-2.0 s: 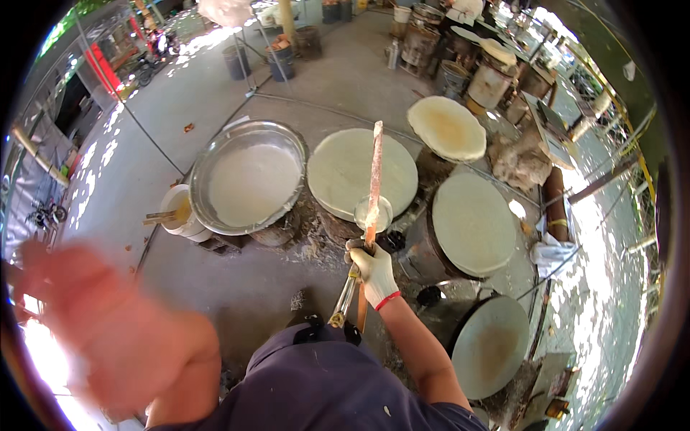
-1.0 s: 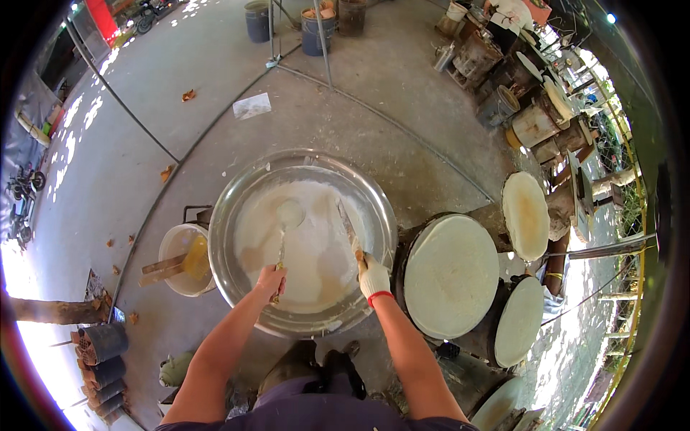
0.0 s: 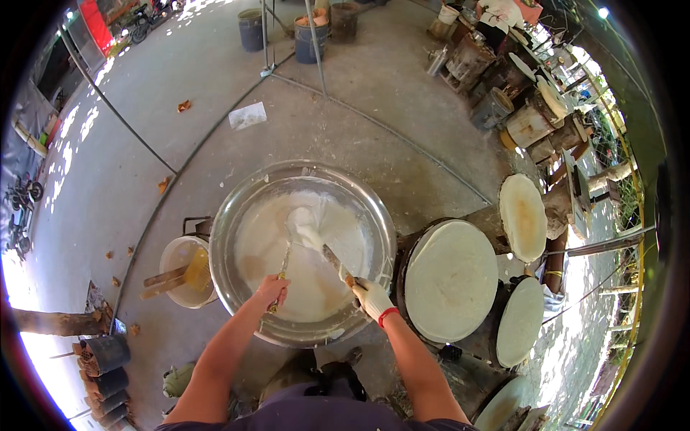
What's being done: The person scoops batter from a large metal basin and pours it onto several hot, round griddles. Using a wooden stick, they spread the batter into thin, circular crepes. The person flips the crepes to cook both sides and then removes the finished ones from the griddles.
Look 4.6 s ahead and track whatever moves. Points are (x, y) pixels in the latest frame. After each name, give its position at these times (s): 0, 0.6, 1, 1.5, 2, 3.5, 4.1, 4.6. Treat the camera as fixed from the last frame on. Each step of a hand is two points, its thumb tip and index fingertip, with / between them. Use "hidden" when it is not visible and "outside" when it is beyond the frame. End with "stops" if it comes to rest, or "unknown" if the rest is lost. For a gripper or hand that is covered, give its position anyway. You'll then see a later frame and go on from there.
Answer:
long-handled metal ladle: (289, 253) (306, 251) (302, 156) (442, 378) outside outside outside outside
long wooden spreading stick: (345, 275) (334, 281) (394, 241) (461, 376) outside outside stops
left hand: (289, 281)/(283, 287) (299, 284)/(291, 293) (288, 257)/(277, 270) (416, 404)/(406, 410) outside outside outside outside
right hand: (354, 285)/(350, 283) (339, 287)/(331, 285) (402, 282)/(382, 264) (457, 394)/(455, 380) outside outside outside outside

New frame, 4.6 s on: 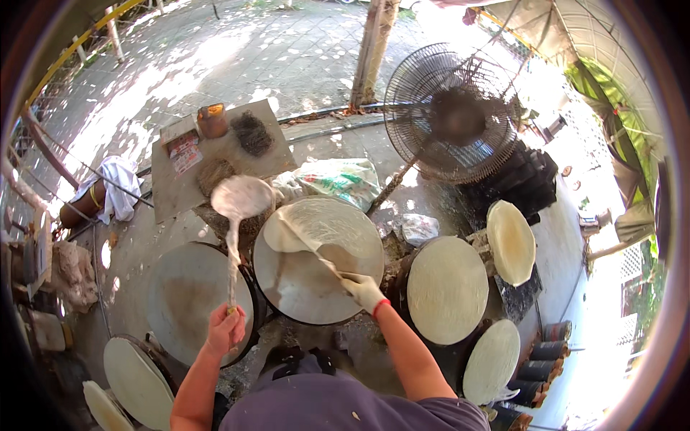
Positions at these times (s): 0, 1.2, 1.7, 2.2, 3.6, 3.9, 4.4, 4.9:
long-handled metal ladle: (234, 248) (274, 329) (299, 336) (294, 334) (218, 403) (262, 406) (296, 392) (280, 372)
long wooden spreading stick: (329, 265) (354, 234) (351, 259) (355, 304) (304, 331) (342, 329) (356, 336) (348, 302)
left hand: (238, 313)/(239, 314) (294, 372)/(287, 372) (313, 385)/(306, 381) (296, 382)/(289, 378) outside/(243, 430) outside/(288, 429) (322, 424)/(316, 415) (296, 409)/(295, 401)
right hand: (344, 277)/(339, 274) (367, 244)/(359, 242) (348, 260)/(344, 258) (365, 309)/(358, 305) (306, 343)/(307, 339) (346, 340)/(345, 338) (367, 348)/(366, 342) (360, 319)/(357, 307)

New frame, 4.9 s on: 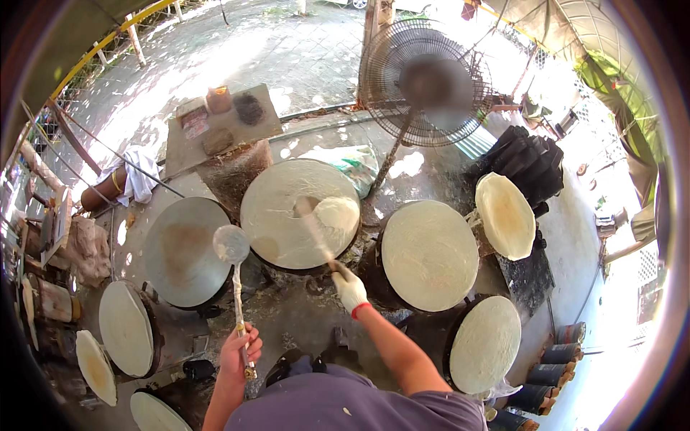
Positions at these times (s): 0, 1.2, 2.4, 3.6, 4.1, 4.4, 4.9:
long-handled metal ladle: (237, 291) (273, 307) (257, 268) (176, 232) (161, 244) (156, 255) (140, 267)
long wooden spreading stick: (327, 254) (321, 228) (352, 261) (214, 254) (225, 251) (219, 249) (203, 248)
left hand: (245, 335)/(247, 328) (276, 334)/(275, 338) (254, 309)/(257, 312) (176, 272)/(173, 265) (156, 283)/(154, 264) (151, 296)/(149, 276) (148, 311)/(140, 298)
right hand: (336, 272)/(336, 262) (329, 236)/(327, 233) (349, 256)/(347, 252) (214, 261)/(216, 255) (220, 253)/(224, 249) stops

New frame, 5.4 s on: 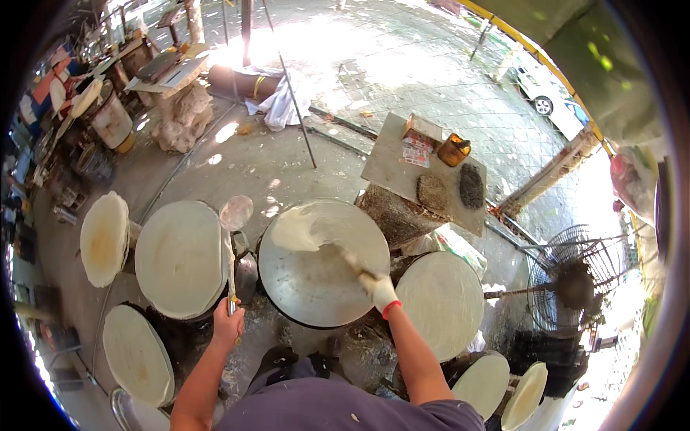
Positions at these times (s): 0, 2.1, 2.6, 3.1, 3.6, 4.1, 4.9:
long-handled metal ladle: (231, 256) (214, 315) (163, 343) (199, 358) (296, 363) (297, 356) (266, 352)
long wooden spreading stick: (361, 273) (273, 330) (305, 335) (309, 352) (366, 313) (376, 292) (371, 327)
left hand: (241, 309)/(239, 304) (221, 374)/(219, 363) (182, 394)/(180, 380) (215, 405)/(212, 397) (294, 415)/(294, 404) (290, 406)/(293, 396) (268, 389)/(268, 382)
right hand: (360, 276)/(358, 272) (277, 340)/(275, 334) (294, 338)/(292, 335) (311, 360)/(308, 357) (364, 330)/(364, 329) (370, 300)/(376, 289) (367, 333)/(372, 325)

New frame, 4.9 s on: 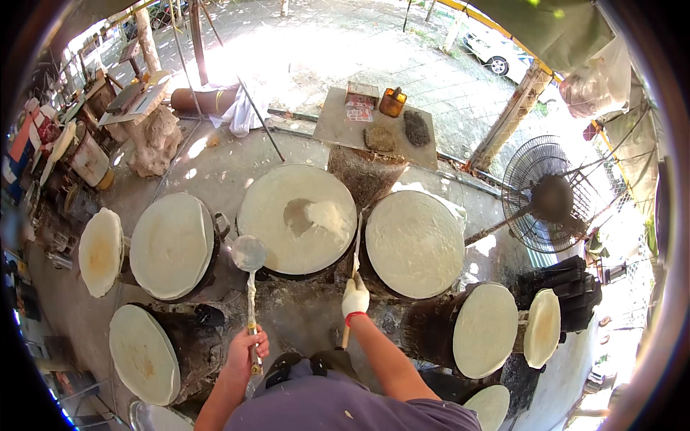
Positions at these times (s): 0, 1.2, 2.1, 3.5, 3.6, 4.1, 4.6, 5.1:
long-handled metal ladle: (251, 296) (266, 285) (254, 313) (143, 417) (140, 408) (128, 372) (138, 401) (139, 413)
long wooden spreading stick: (355, 275) (333, 246) (344, 274) (163, 275) (176, 238) (214, 221) (84, 207) (45, 215)
thin round crepe: (143, 354) (143, 354) (143, 354) (137, 314) (140, 276) (170, 249) (91, 250) (80, 221)
thin round crepe: (172, 246) (172, 246) (172, 246) (172, 246) (172, 246) (142, 244) (108, 241) (88, 218)
left hand: (259, 336)/(258, 330) (278, 314)/(274, 321) (267, 341)/(268, 346) (154, 427)/(156, 429) (151, 418)/(153, 419) (141, 388)/(141, 386) (153, 412)/(153, 411) (151, 418)/(154, 420)
right hand: (352, 280)/(356, 273) (340, 253)/(336, 251) (340, 269)/(337, 271) (155, 278)/(158, 278) (167, 247)/(170, 248) (207, 227)/(215, 227) (91, 228)/(94, 222) (59, 206)/(61, 200)

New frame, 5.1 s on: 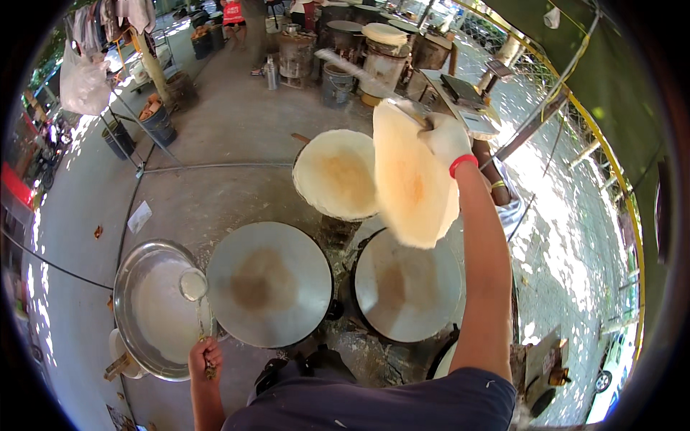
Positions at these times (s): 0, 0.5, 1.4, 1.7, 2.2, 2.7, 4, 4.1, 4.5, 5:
long-handled metal ladle: (199, 317) (197, 327) (166, 334) (177, 310) (57, 256) (145, 337) (426, 275) (420, 268) (412, 255) (389, 251)
long wooden spreading stick: (394, 99) (321, 203) (192, 285) (187, 304) (87, 257) (190, 315) (426, 324) (429, 320) (427, 324) (411, 298)
thin round crepe: (415, 176) (348, 171) stops
left hand: (207, 338)/(207, 342) (206, 346)/(206, 351) (178, 352)/(180, 354) (187, 332)/(187, 333) (73, 290)/(73, 292) (159, 356)/(153, 362) (396, 295)/(396, 289) (392, 286)/(392, 280) (383, 273)/(384, 267) (342, 258)/(363, 247)
right hand: (424, 134)/(426, 130) (334, 202)/(335, 203) (196, 291)/(203, 288) (190, 307)/(198, 311) (90, 269)/(93, 270) (191, 319)/(193, 316) (422, 331)/(426, 326) (423, 328)/(423, 323) (420, 325)/(422, 320) (412, 305)/(410, 301)

